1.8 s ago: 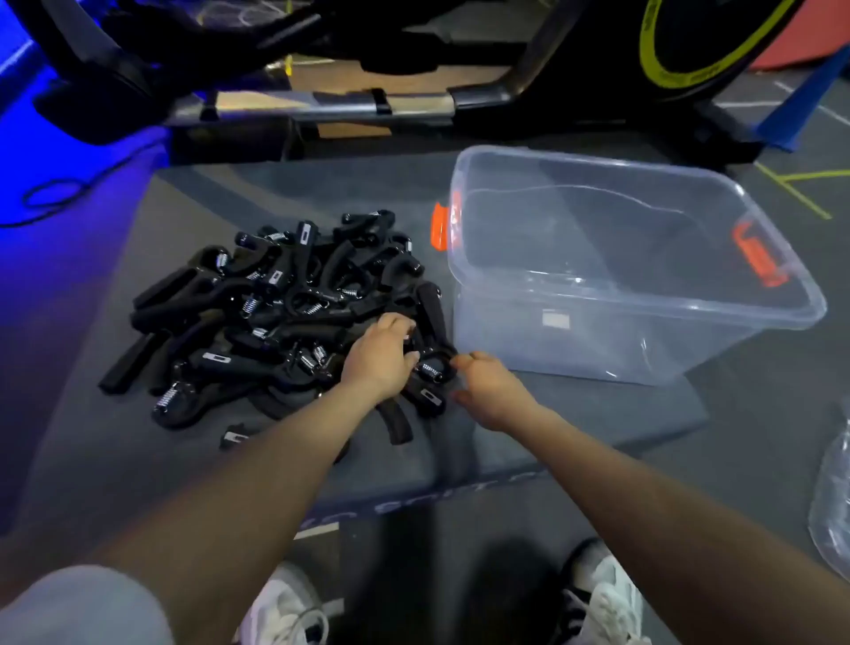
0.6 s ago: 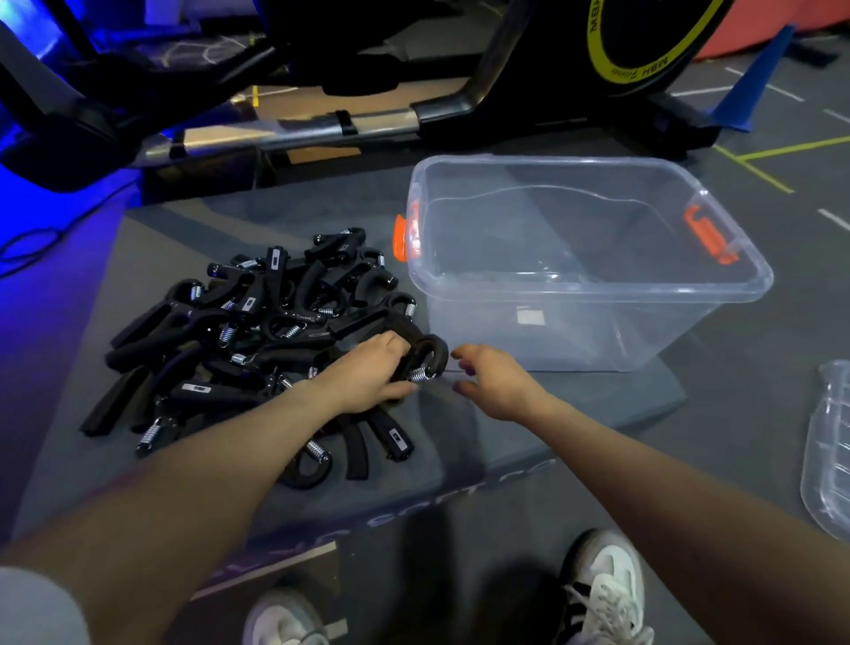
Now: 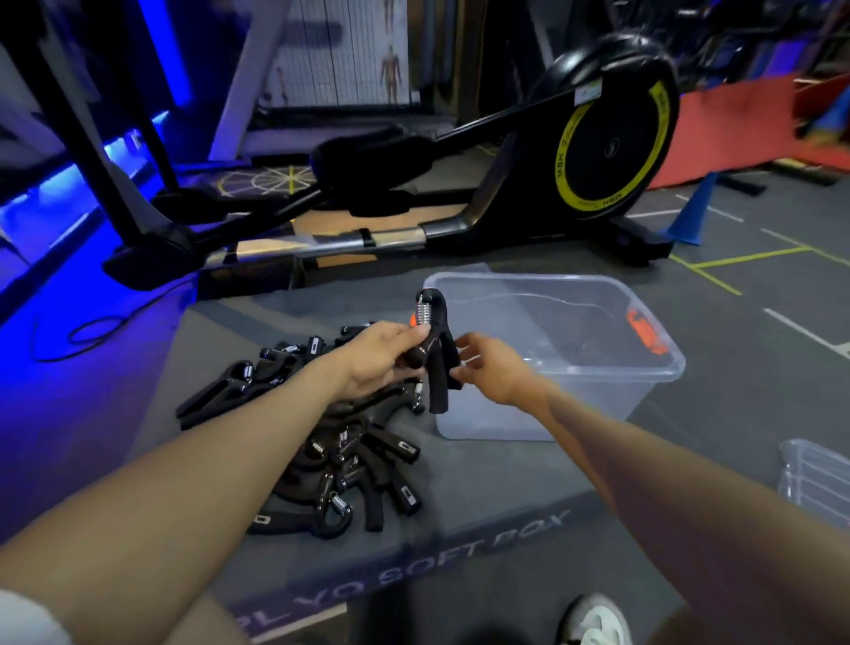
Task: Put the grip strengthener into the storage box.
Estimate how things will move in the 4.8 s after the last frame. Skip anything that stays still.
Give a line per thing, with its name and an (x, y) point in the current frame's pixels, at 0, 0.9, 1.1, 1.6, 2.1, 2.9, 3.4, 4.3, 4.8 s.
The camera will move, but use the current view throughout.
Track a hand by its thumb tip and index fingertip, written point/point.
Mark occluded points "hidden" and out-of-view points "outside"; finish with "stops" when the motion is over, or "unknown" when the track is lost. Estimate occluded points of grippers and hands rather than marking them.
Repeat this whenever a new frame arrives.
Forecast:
black grip strengthener: (436, 348) (488, 330) (475, 347) (466, 355) (464, 361) (464, 375) stops
left hand: (429, 329)/(444, 348) (430, 306)/(429, 287) (427, 310)/(429, 289) (424, 312)/(424, 284) (426, 314)/(422, 283) (425, 311)/(424, 285) (396, 350)/(390, 335) (349, 465)/(344, 441) (339, 464)/(336, 439)
right hand: (453, 370)/(454, 351) (497, 344)/(507, 345) (486, 364)/(495, 356) (478, 371)/(485, 366) (478, 377)/(483, 372) (477, 342)/(481, 332) (445, 329)/(448, 322) (386, 446)/(386, 421) (399, 440)/(398, 434)

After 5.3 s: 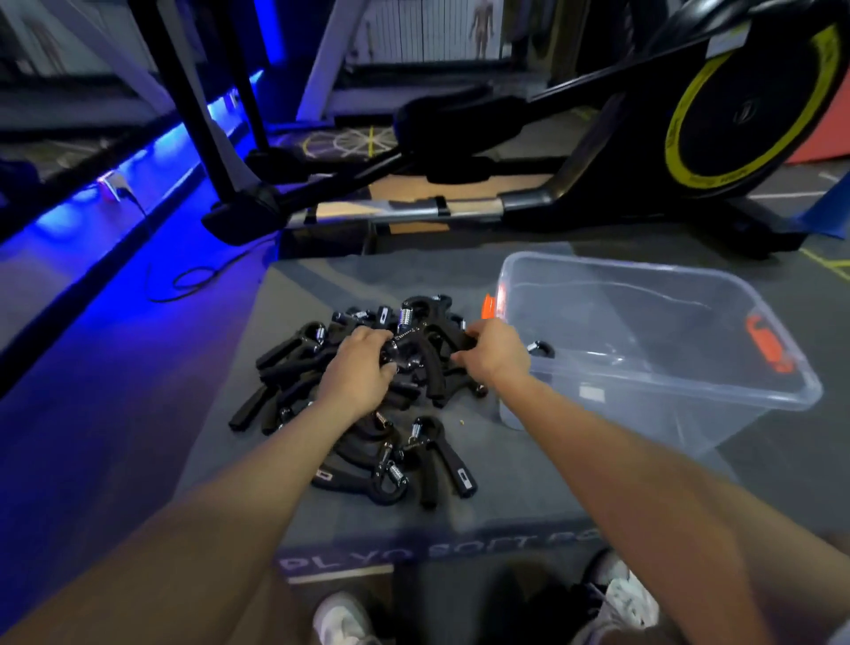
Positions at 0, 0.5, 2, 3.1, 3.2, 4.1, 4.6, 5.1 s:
black grip strengthener: (428, 338) (549, 287) (537, 351) (537, 361) stops
black grip strengthener: (434, 452) (434, 452) (434, 452) (434, 452) (434, 452) (430, 453) (434, 369) (555, 286)
left hand: (395, 362)/(390, 330) (513, 287)/(512, 265) (506, 290)/(497, 268) (428, 367)/(415, 350) (414, 396)/(401, 374) (389, 474)/(383, 443) (386, 398)/(376, 363) (497, 301)/(492, 276)
right hand: (456, 356)/(462, 347) (569, 305)/(573, 299) (550, 368)/(553, 362) (465, 340)/(474, 327) (446, 364)/(456, 351) (453, 467)/(458, 455) (447, 396)/(452, 386) (564, 308)/(579, 298)

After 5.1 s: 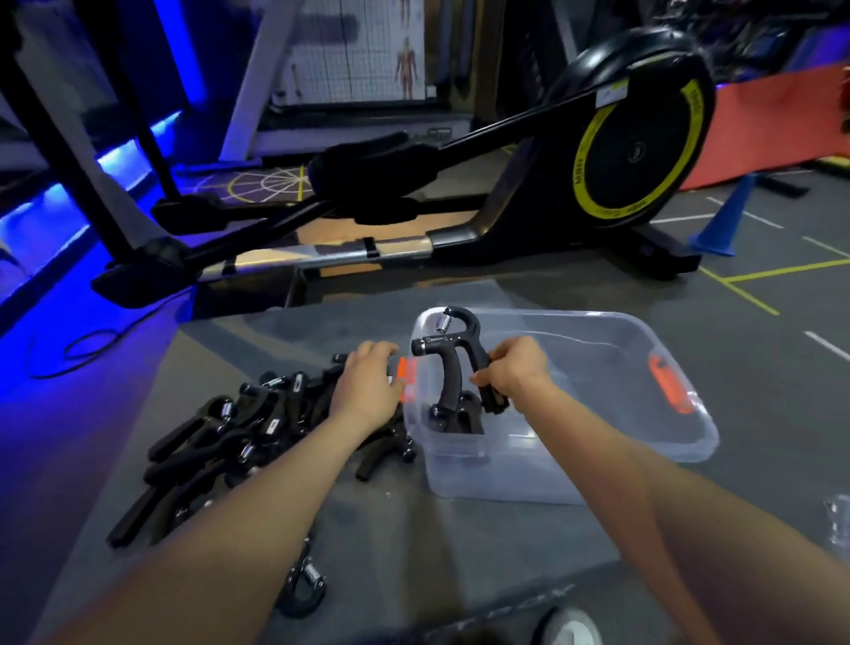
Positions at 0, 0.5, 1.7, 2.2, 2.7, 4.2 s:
black grip strengthener: (458, 354) (475, 376) hidden (459, 412) stops
left hand: (400, 375)/(395, 347) (420, 354)/(419, 329) (410, 360)/(409, 327) (410, 360)/(412, 338) (410, 362)/(411, 332) (316, 411)/(309, 393)
right hand: (469, 377)/(484, 364) (486, 395)/(492, 393) unknown

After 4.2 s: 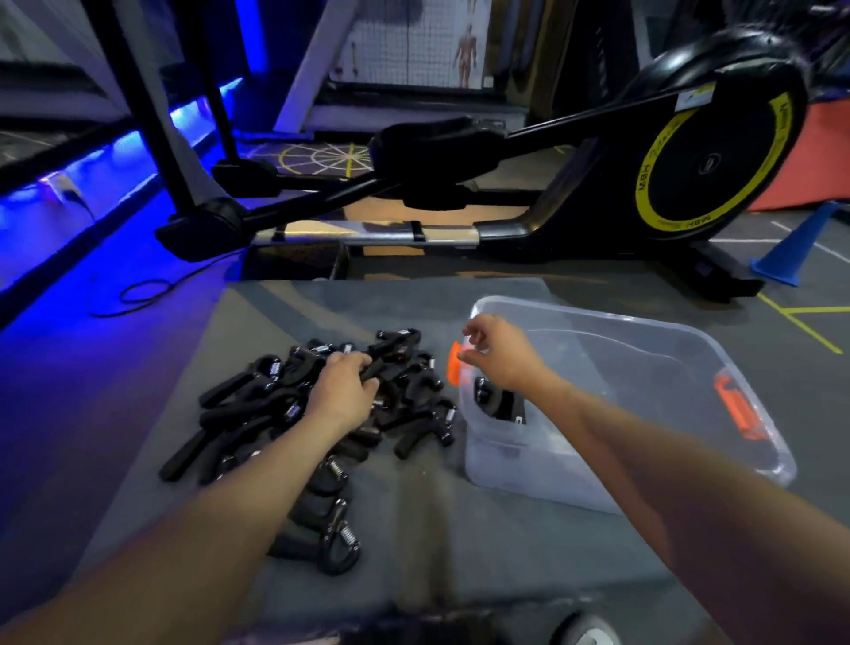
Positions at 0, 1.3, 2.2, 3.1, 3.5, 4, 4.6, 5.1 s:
black grip strengthener: (319, 532) (320, 525) (538, 344) (522, 371) (513, 381) (505, 393) stops
left hand: (374, 380)/(367, 362) (315, 540)/(315, 511) (506, 343)/(502, 332) (481, 331)/(467, 322) (475, 326)/(466, 322) (477, 329)/(469, 326) (360, 408)/(356, 390) (311, 443)/(304, 423)
right hand: (459, 351)/(466, 331) (362, 484)/(372, 470) (557, 316)/(563, 323) (521, 397)/(525, 386) (508, 402)/(518, 394) (515, 372)/(523, 357) (392, 374)/(402, 364) (348, 447)/(357, 437)

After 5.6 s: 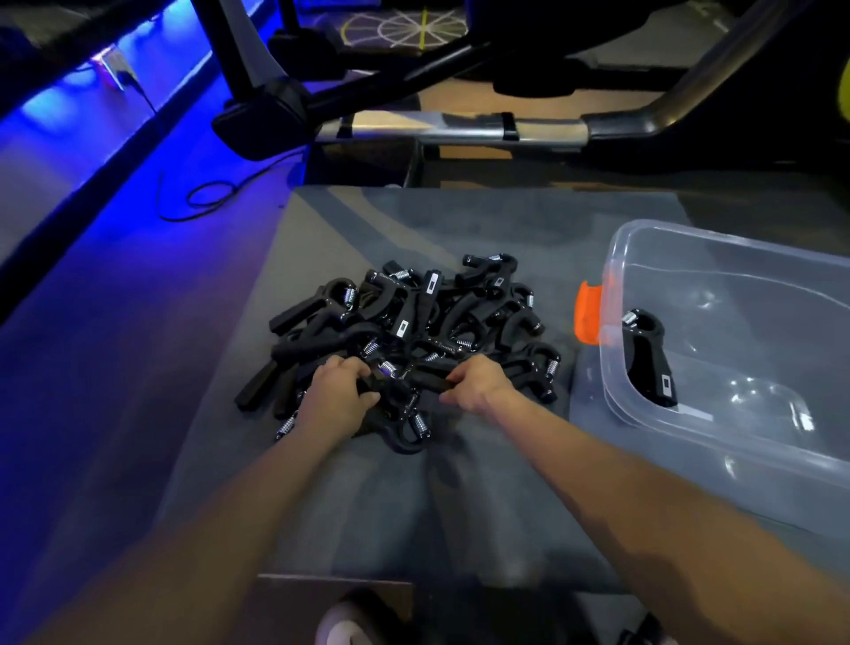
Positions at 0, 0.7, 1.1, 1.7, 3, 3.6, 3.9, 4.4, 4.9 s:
black grip strengthener: (409, 375) (671, 246) (758, 313) (679, 330) (670, 348) (659, 348) (651, 349) stops
black grip strengthener: (389, 423) (389, 423) (389, 423) (389, 423) (389, 423) (389, 423) (389, 423) (389, 423) (362, 416)
left hand: (374, 394)/(365, 372) (544, 294)/(528, 269) (633, 306)/(614, 263) (627, 299)/(613, 259) (620, 299)/(615, 267) (622, 302)/(616, 264) (627, 300)/(613, 269) (450, 330)/(448, 316) (324, 429)/(332, 396)
right hand: (438, 398)/(442, 384) (627, 293)/(633, 276) (703, 350)/(711, 347) (638, 351)/(648, 354) (670, 373)/(685, 369) (662, 385)/(676, 345) (666, 378)/(677, 339) (532, 284)/(539, 266) (392, 405)/(406, 383)

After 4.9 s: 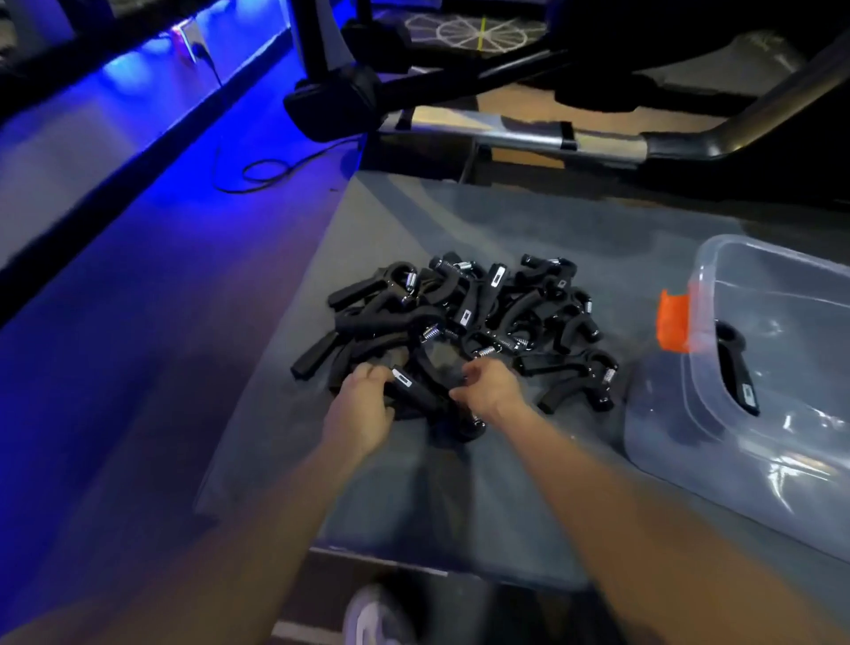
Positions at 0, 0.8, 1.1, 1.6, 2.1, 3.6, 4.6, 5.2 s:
black grip strengthener: (432, 396) (473, 345) (583, 285) outside outside (744, 354) stops
left hand: (384, 406)/(393, 375) (444, 359)/(434, 348) (522, 287)/(531, 312) (754, 318)/(731, 313) outside/(831, 305) (722, 307)/(697, 274) (544, 326)/(529, 305) (396, 422)/(393, 390)
right hand: (450, 391)/(463, 372) (522, 375)/(526, 358) (590, 342)/(588, 338) (771, 375)/(785, 375) outside/(831, 321) (739, 381)/(777, 383) (617, 311)/(626, 293) (435, 400)/(445, 379)

